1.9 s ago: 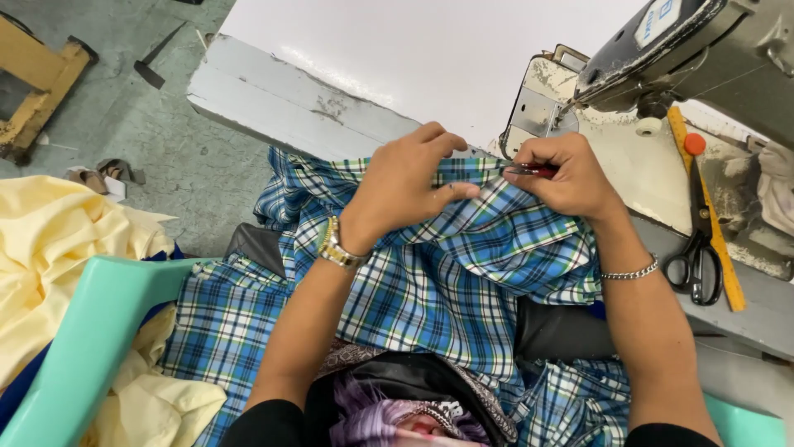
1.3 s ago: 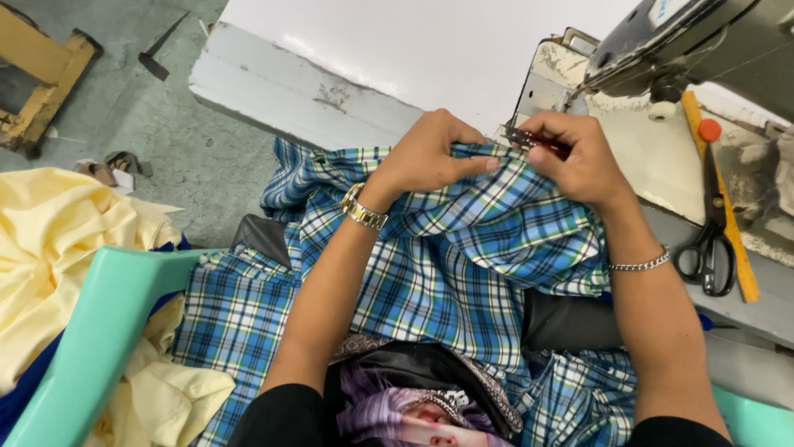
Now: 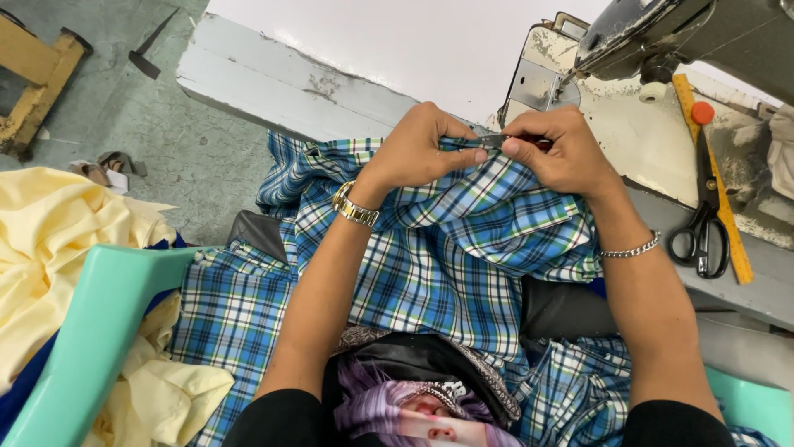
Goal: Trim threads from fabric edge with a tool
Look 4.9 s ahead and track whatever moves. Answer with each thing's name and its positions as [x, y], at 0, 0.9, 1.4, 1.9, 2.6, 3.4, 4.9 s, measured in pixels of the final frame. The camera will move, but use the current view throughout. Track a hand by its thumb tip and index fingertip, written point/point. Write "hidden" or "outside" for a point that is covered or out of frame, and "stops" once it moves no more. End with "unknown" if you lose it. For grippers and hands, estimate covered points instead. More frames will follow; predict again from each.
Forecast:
red thread snips: [506, 142] [500, 144] [499, 145] [495, 142] [504, 155] stops
blue plaid garment: [424, 236] [423, 235] [427, 239] [442, 243] [447, 249] [452, 249] [456, 249]
left hand: [482, 157]/[484, 151] [479, 157]/[477, 159] [480, 158]/[477, 159] [478, 151]/[478, 151] [489, 150]/[472, 168] [488, 152]/[477, 161] [488, 154]/[468, 172]
right hand: [496, 142]/[495, 149] [489, 149]/[490, 153] [488, 147]/[487, 151] [485, 160]/[482, 147] outside outside outside

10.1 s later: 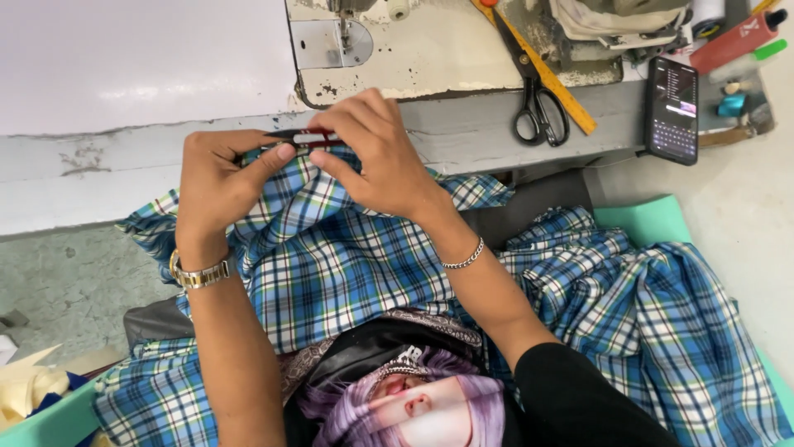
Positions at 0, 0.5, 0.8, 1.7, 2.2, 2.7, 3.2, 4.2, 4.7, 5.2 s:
red thread snips: [305, 137] [326, 144] [329, 143] [316, 172] [319, 163] [324, 153] [332, 146] stops
blue plaid garment: [335, 246] [350, 234] [366, 212] [379, 219] [378, 212] [372, 212] [366, 218] [350, 230] [345, 244] [345, 247]
left hand: [291, 147]/[290, 147] [299, 159]/[298, 165] [304, 151]/[297, 182] [290, 177]/[282, 178] [295, 167]/[286, 168] [299, 161]/[293, 166] [306, 154]/[299, 179] [302, 150]/[288, 183] [302, 151]/[301, 160] [299, 153]/[297, 148]
right hand: [311, 155]/[309, 123] [495, 131]/[493, 116] [532, 111]/[528, 113] [711, 83]/[693, 71] [715, 82]/[695, 62] [717, 85]/[705, 68] [722, 90]/[703, 76] [725, 106]/[698, 80] [729, 120]/[712, 99] [412, 152]/[407, 116]

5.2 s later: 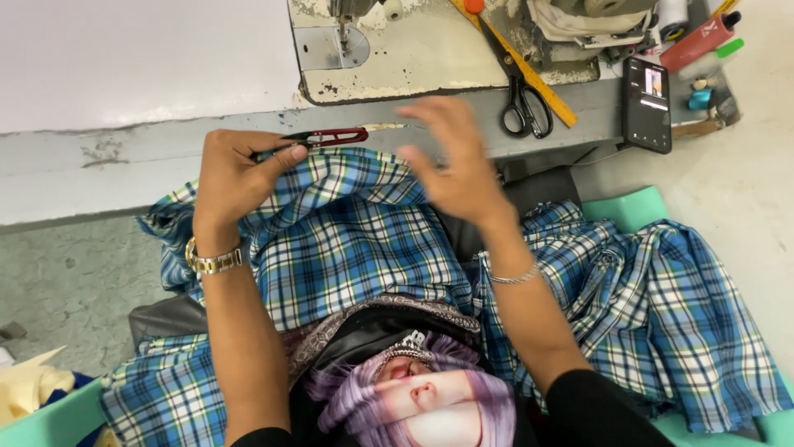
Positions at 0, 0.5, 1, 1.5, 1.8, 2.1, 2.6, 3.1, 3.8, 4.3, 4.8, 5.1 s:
red thread snips: [331, 137] [328, 136] [373, 129] [351, 173] [398, 173] [495, 219] hidden hidden [417, 116] [590, 98] [722, 98] [708, 95]
blue plaid garment: [347, 236] [335, 234] [303, 246] [305, 254] [326, 252] [348, 273] [401, 288] [346, 299] [367, 260] [367, 267] stops
left hand: [303, 147]/[301, 144] [304, 144]/[303, 146] [302, 172]/[295, 167] [263, 141]/[288, 152] [298, 189]/[279, 178] [338, 234]/[313, 217] [218, 309]/[158, 350] outside [363, 144]/[337, 111] [357, 142]/[342, 142] stops
right hand: [407, 142]/[402, 110] [324, 143]/[338, 152] [351, 130]/[354, 137] [355, 173]/[364, 182] [373, 170]/[394, 182] [455, 224]/[472, 216] unknown

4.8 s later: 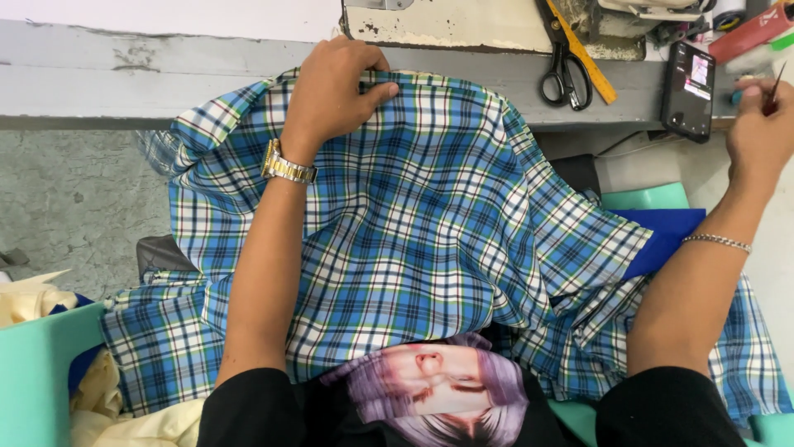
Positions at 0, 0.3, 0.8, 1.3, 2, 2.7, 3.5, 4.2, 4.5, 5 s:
red thread snips: [773, 93] [758, 89] [747, 88] [746, 86] [746, 88] [741, 93] [766, 85] [416, 55] [434, 53] [444, 60]
left hand: [399, 85]/[382, 83] [397, 85]/[381, 81] [398, 85]/[378, 86] [399, 85]/[381, 85] [399, 87]/[378, 84] [397, 86]/[376, 85] [397, 86]/[377, 88] [374, 78]/[381, 84] [379, 70]/[376, 78] [391, 93]/[381, 85]
right hand: [755, 94]/[741, 87] [739, 88]/[719, 83] [732, 87]/[713, 82] [732, 87]/[712, 82] [729, 88]/[713, 81] [727, 90]/[710, 84] [744, 81]/[731, 71] [391, 53]/[382, 45] [402, 47]/[393, 58] [412, 72]/[415, 42]

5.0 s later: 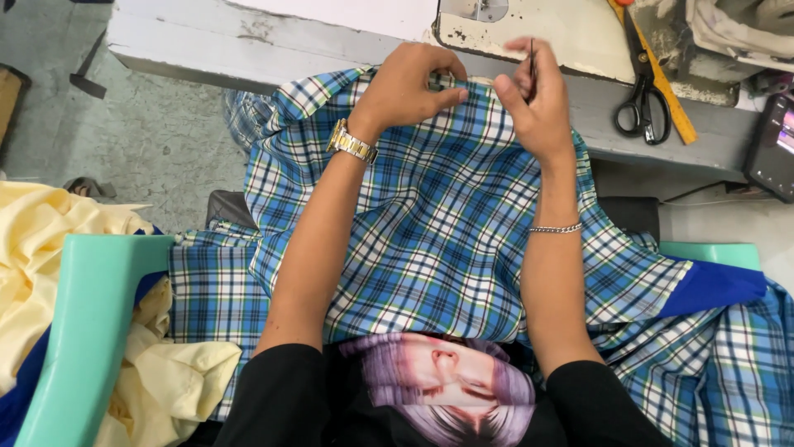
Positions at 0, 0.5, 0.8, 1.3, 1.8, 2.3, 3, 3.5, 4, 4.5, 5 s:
red thread snips: [531, 68] [507, 79] [506, 84] [495, 91] [491, 91] [496, 91] [495, 92] [491, 94] [488, 95] stops
right hand: [498, 75]/[506, 49] [489, 79]/[499, 79] [489, 87]/[500, 86] [488, 92]/[499, 96] [475, 94]/[492, 97] [480, 94]/[495, 93] [479, 93]/[495, 98] [479, 99]/[494, 100] [471, 96]/[490, 99] [469, 97]/[489, 98] [464, 96]/[485, 96]

